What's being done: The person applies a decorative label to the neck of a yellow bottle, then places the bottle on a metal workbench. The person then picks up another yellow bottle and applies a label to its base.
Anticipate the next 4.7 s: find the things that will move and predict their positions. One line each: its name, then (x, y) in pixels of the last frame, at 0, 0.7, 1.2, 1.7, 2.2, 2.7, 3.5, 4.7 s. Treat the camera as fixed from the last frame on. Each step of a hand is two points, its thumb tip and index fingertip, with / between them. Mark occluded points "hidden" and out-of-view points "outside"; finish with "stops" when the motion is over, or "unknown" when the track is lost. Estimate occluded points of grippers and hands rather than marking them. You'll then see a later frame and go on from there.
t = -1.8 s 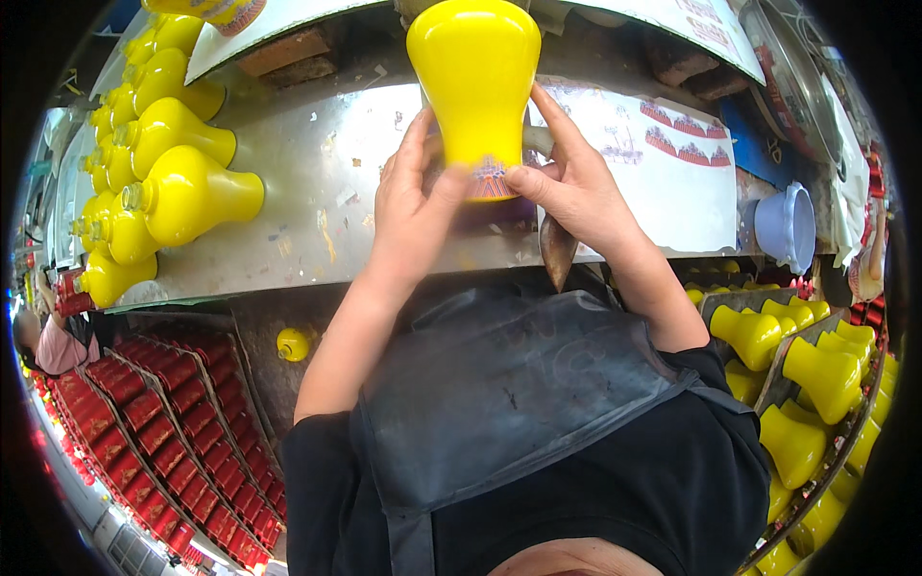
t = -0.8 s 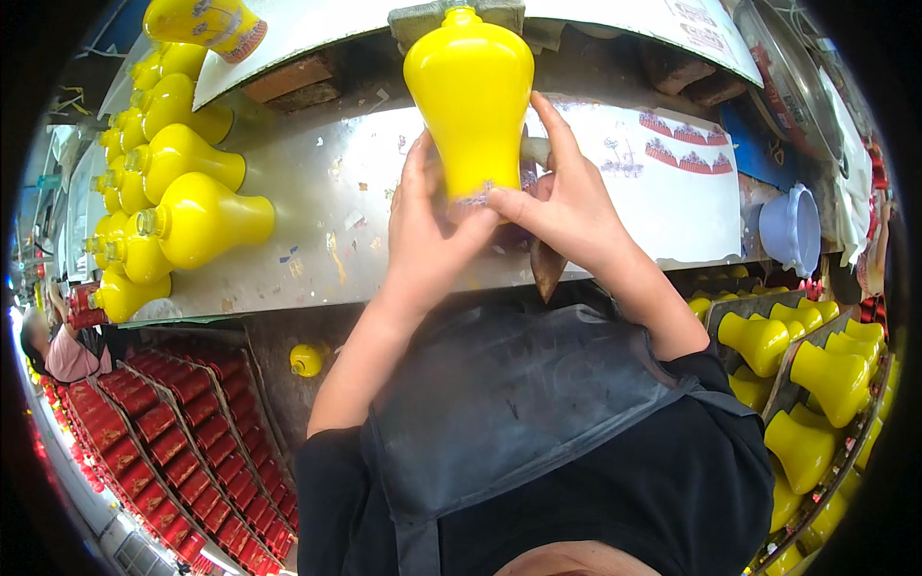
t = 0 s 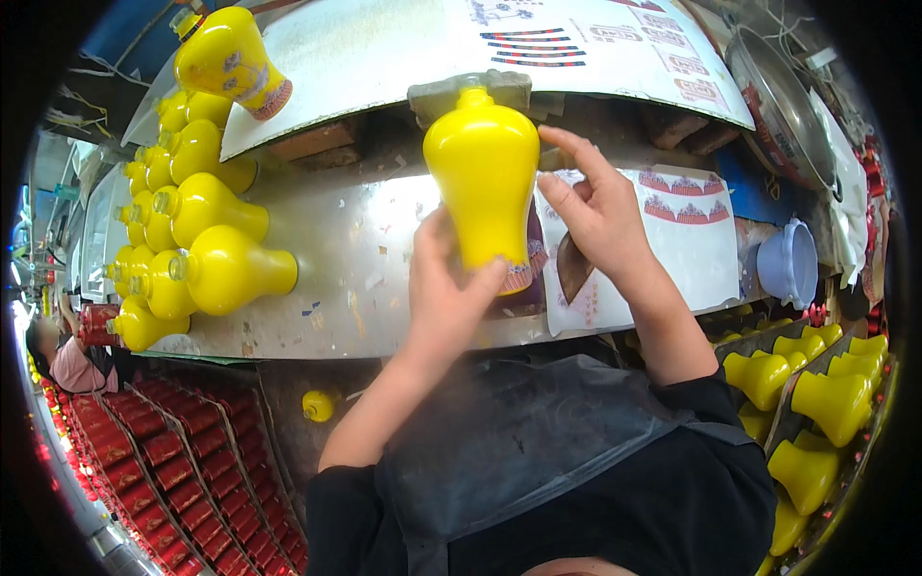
brown scraper: (572, 266) (568, 182) (585, 204) (559, 313) (557, 314) (550, 313) (546, 315) (553, 321)
red and blue patterned label: (513, 276) (516, 279) (506, 275) (506, 274) (507, 273) (494, 268) (494, 268) (503, 271)
left hand: (497, 265)/(447, 211) (500, 267)/(447, 213) (474, 259)/(443, 203) (485, 263)/(446, 204) (490, 264)/(448, 206) (497, 269)/(441, 199) (497, 270)/(443, 200) (489, 258)/(449, 205)
right hand: (541, 186)/(543, 137) (527, 105)/(495, 85) (548, 115)/(524, 84) (510, 253)/(538, 157) (510, 256)/(540, 162) (506, 248)/(537, 159) (501, 249)/(535, 161) (506, 248)/(533, 167)

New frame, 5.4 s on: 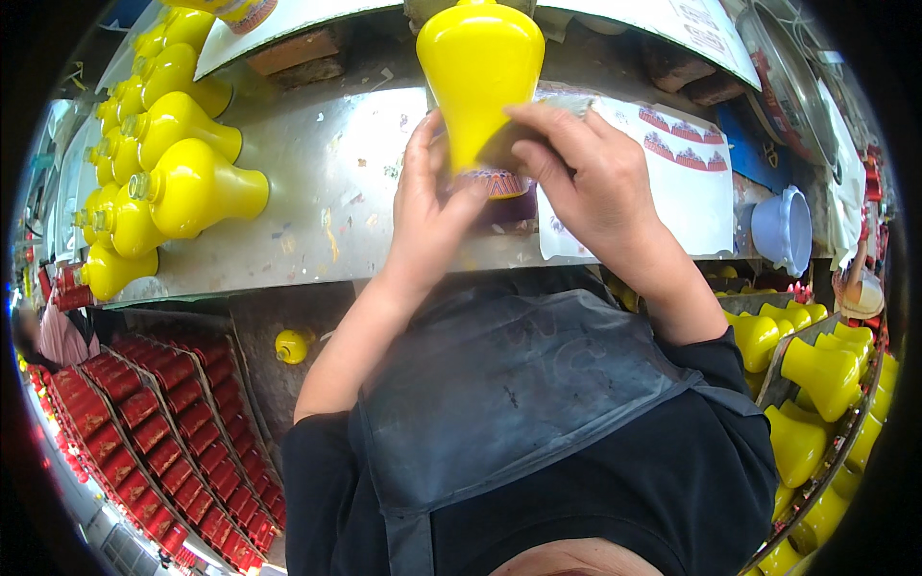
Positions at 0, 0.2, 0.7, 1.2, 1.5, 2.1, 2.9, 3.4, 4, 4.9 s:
brown scraper: (504, 150) (493, 171) (565, 166) (536, 236) (535, 235) (547, 253) (543, 245) (544, 277) (557, 274) (550, 271)
red and blue patterned label: (498, 184) (497, 181) (493, 173) (481, 182) (471, 181) (463, 183) (458, 178) (465, 178) (474, 180) (504, 177)
left hand: (482, 184)/(437, 116) (481, 185)/(436, 115) (479, 190)/(443, 117) (464, 169)/(442, 124) (443, 164)/(438, 126) (436, 185)/(408, 134) (431, 176)/(405, 124) (407, 181)/(404, 137) (426, 205)/(406, 151) (457, 221)/(464, 172)
right hand: (532, 152)/(522, 117) (521, 163)/(517, 130) (558, 124)/(556, 107) (500, 166)/(536, 92) (503, 165)/(532, 98) (511, 165)/(500, 125) (498, 155)/(494, 143) (528, 213)/(485, 175) (552, 200)/(508, 161) (537, 211)/(490, 177)

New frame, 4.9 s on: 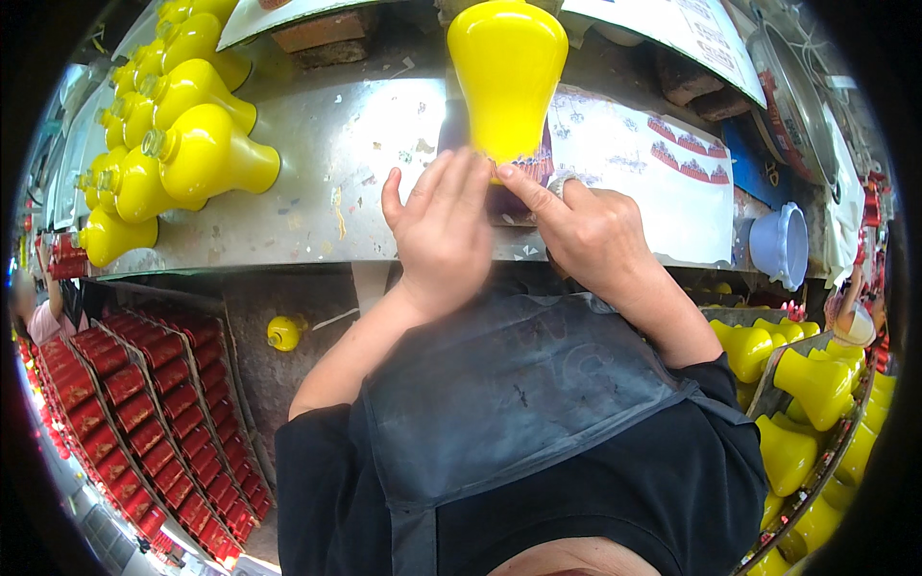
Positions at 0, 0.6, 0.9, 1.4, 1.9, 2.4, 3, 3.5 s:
brown scraper: (558, 262) (559, 262) (560, 267) (544, 240) (531, 233) (537, 228) (536, 231) (557, 238)
red and blue patterned label: (519, 168) (511, 169) (493, 169) (510, 170) (510, 157) (519, 153) (516, 159) (516, 165)
left hand: (468, 208)/(481, 160) (470, 209)/(477, 163) (489, 187)/(462, 137) (488, 202)/(466, 151) (494, 192)/(474, 159) (508, 188)/(478, 131) (496, 206)/(476, 148) (496, 170)/(511, 107)
right hand: (548, 204)/(506, 166) (549, 199)/(508, 163) (555, 194)/(523, 153) (512, 193)/(548, 98) (508, 172)/(564, 86) (515, 169)/(566, 83) (513, 173)/(558, 91) (522, 188)/(544, 101)

